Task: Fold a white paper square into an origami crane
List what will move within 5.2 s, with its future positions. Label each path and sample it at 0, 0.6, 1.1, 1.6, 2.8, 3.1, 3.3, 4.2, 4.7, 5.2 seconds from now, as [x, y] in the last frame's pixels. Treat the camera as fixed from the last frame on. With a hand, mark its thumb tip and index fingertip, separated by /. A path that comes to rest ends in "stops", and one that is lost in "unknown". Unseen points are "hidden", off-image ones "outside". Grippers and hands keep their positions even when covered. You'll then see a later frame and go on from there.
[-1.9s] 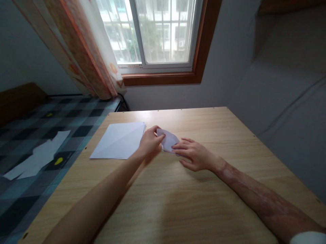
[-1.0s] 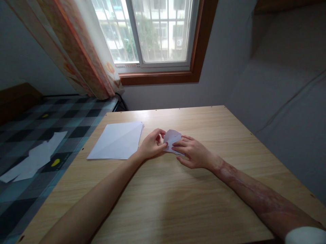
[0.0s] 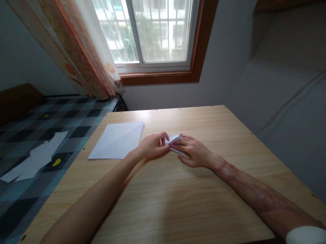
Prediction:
left hand: [170, 147]/[169, 144] [165, 139]/[162, 138] [163, 134]/[157, 137] [160, 129]/[164, 130] [161, 133]/[160, 129] [159, 134]/[161, 132] [160, 135]/[162, 134] [164, 138]/[165, 138] [167, 137]/[166, 138] [168, 138]/[165, 139]
right hand: [179, 157]/[170, 149] [180, 158]/[172, 150] [181, 157]/[177, 154] [180, 156]/[174, 152] [184, 147]/[184, 149] [185, 145]/[181, 143] [184, 142]/[184, 144] [186, 139]/[183, 138] [187, 140]/[180, 138] [185, 141]/[179, 139]

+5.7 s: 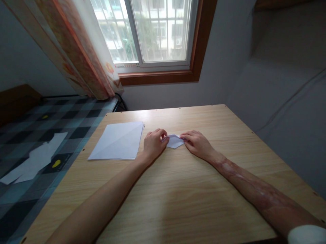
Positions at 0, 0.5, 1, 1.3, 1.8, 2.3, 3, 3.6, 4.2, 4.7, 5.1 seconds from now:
left hand: [167, 138]/[167, 138] [162, 140]/[166, 139] [164, 144]/[164, 144] [165, 145]/[171, 143] [172, 155]/[178, 139] [169, 148]/[174, 148] [173, 153]/[178, 142] [176, 154]/[176, 136] [159, 142]/[159, 132] [159, 138]/[160, 139] [159, 139]/[160, 137]

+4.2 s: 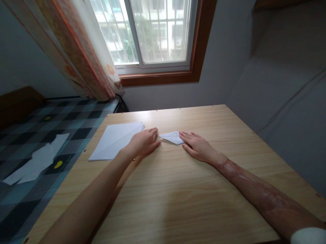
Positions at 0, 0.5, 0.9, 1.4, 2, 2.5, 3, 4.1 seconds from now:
folded white origami paper: [175, 138] [175, 137] [175, 137] [177, 136] [178, 140] [179, 143] stops
left hand: [160, 142]/[159, 132] [160, 138]/[160, 139] [160, 140]/[161, 138] [163, 141]/[164, 137] [165, 136]/[162, 142] [172, 147]/[174, 145] [173, 149]/[177, 149] [173, 149]/[180, 146]
right hand: [184, 145]/[177, 135] [184, 145]/[177, 135] [184, 144]/[177, 136] [184, 140]/[181, 139] [189, 135]/[186, 133] [183, 143]/[183, 139] [191, 137]/[186, 131] [189, 150]/[184, 142]

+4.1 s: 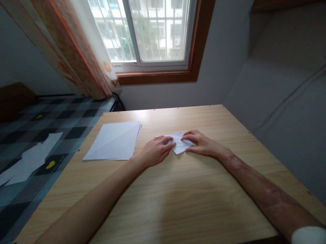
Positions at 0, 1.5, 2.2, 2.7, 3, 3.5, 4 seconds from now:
folded white origami paper: [178, 143] [175, 141] [175, 142] [173, 140] [173, 140] [171, 139] [169, 141]
left hand: [170, 149]/[177, 146] [175, 149]/[168, 152] [172, 148]/[170, 151] [167, 149]/[168, 149] [170, 148]/[170, 146] [169, 143]/[167, 145] [167, 142]/[165, 141]
right hand: [186, 150]/[181, 142] [183, 151]/[179, 139] [183, 147]/[180, 140] [182, 148]/[178, 139] [182, 146]/[179, 138] [182, 144]/[178, 145] [181, 149]/[172, 149]

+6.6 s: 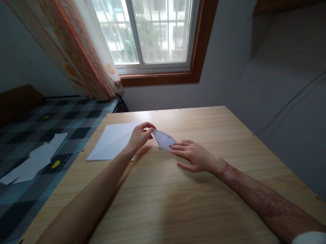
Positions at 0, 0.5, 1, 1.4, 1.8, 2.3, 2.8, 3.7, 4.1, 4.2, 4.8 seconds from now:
folded white origami paper: [166, 141] [166, 141] [170, 140] [171, 141] [170, 141] [169, 142] [170, 141] [172, 139] [174, 140] [174, 142] [175, 145]
left hand: [154, 129]/[156, 130] [156, 130]/[157, 131] [161, 137]/[160, 137] [166, 143]/[165, 141] [164, 141]/[163, 142] [162, 142]/[160, 142] [168, 144]/[160, 141] [168, 143]/[160, 126] [169, 143]/[166, 141] [169, 143]/[167, 143] [173, 147]/[172, 147]
right hand: [178, 164]/[169, 153] [179, 162]/[170, 153] [182, 150]/[177, 146] [183, 146]/[179, 143] [181, 147]/[178, 145] [181, 147]/[178, 145] [181, 149]/[178, 147] [182, 149]/[174, 140] [182, 148]/[180, 135] [183, 145]/[181, 134] [182, 146]/[179, 147]

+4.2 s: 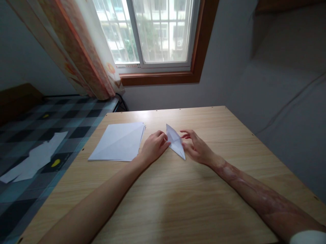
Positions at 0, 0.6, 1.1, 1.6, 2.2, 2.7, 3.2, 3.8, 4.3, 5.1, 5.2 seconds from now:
folded white origami paper: [175, 141] [176, 145] [177, 148] [178, 146] [178, 146] [178, 147] [179, 148] [179, 148] [180, 148] [178, 143] [177, 141]
left hand: [169, 143]/[167, 142] [173, 146]/[172, 146] [173, 147]/[175, 147] [176, 155]/[177, 147] [168, 151]/[178, 151] [171, 154]/[178, 154] [171, 155]/[178, 156] [171, 155]/[179, 156] [171, 155]/[178, 157] [171, 148]/[172, 147] [169, 145]/[170, 144]
right hand: [184, 144]/[181, 133] [182, 145]/[179, 147] [181, 147]/[179, 148] [188, 141]/[183, 139] [189, 142]/[188, 144] [189, 145]/[188, 146] [189, 145]/[191, 149] [193, 143]/[191, 143] [193, 142]/[191, 144] [189, 145]/[185, 143] [188, 142]/[186, 143]

